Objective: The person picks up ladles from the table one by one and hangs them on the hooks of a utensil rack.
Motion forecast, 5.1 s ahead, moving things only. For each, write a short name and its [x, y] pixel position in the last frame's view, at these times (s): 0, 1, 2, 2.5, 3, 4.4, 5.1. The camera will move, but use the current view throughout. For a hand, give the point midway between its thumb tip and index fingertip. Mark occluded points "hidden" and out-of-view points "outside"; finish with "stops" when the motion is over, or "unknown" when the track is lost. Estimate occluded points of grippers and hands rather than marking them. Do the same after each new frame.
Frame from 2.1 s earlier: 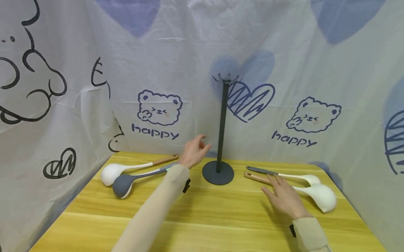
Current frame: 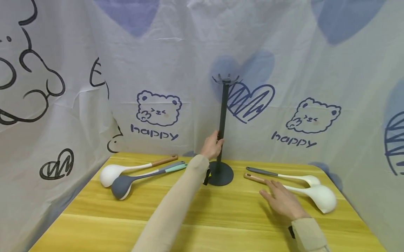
dark gray utensil rack: [222, 137] [215, 142] [221, 154] stops
left hand: [221, 136] [215, 144] [221, 158] [222, 162] [222, 162] [174, 164] [165, 171]
right hand: [257, 182] [257, 182] [256, 183] [256, 183] [252, 181] [243, 176] [248, 175]

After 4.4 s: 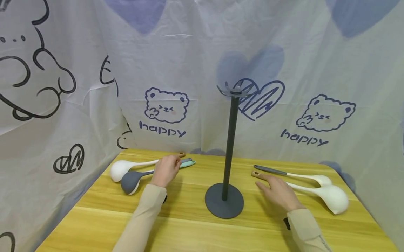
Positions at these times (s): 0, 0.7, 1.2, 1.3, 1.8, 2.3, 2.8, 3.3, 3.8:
dark ladle with mint green handle: [151, 173] [151, 173] [154, 172] [155, 172] [157, 176] [158, 174] [164, 166] [176, 155] [181, 153]
left hand: [181, 161] [172, 168] [169, 167] [169, 168] [165, 171] [165, 169] [170, 161] [180, 151] [187, 148]
right hand: [251, 174] [255, 173] [254, 175] [254, 175] [251, 176] [249, 176] [248, 170] [243, 165] [242, 150]

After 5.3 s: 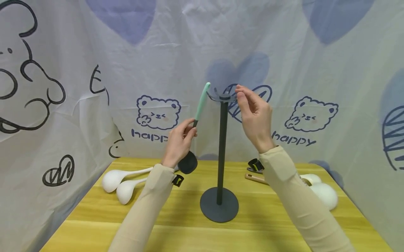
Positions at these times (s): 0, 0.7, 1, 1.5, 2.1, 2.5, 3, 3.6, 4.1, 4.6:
dark ladle with mint green handle: [194, 127] [196, 125] [195, 126] [196, 126] [201, 131] [202, 131] [209, 135] [212, 136] stops
left hand: [196, 125] [198, 121] [198, 122] [200, 123] [204, 127] [205, 127] [211, 131] [213, 135] [213, 139] [209, 147]

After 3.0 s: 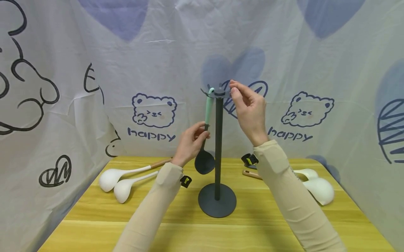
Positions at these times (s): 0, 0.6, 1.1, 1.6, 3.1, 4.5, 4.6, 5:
left hand: [207, 129] [210, 133] [210, 136] [205, 144] [184, 160] [157, 170] [155, 171] [153, 175]
right hand: [228, 90] [228, 90] [229, 89] [232, 90] [240, 145] [250, 161] stops

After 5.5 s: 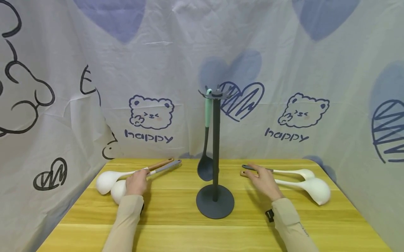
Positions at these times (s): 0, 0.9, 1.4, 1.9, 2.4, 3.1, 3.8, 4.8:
white ladle with gray handle: [145, 176] [156, 158] [164, 152] [167, 147] [167, 146] [170, 142] [172, 141] [180, 134]
left hand: [150, 174] [159, 156] [167, 151] [170, 147] [170, 146] [171, 141] [174, 140] [181, 136]
right hand: [243, 164] [231, 159] [230, 152] [231, 139] [229, 131] [230, 108] [227, 89] [228, 88]

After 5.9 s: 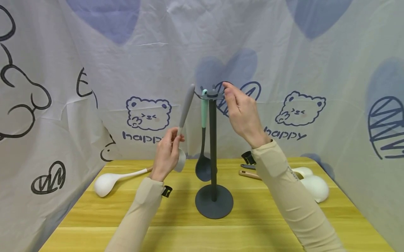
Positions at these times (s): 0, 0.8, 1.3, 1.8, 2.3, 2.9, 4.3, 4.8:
white ladle with gray handle: [179, 132] [181, 134] [184, 136] [187, 136] [189, 136] stops
left hand: [181, 134] [182, 137] [184, 138] [187, 139] [189, 140] [190, 142] [173, 151] [159, 157]
right hand: [223, 88] [222, 89] [222, 89] [222, 89] [222, 89] [222, 88] [229, 111] [235, 137]

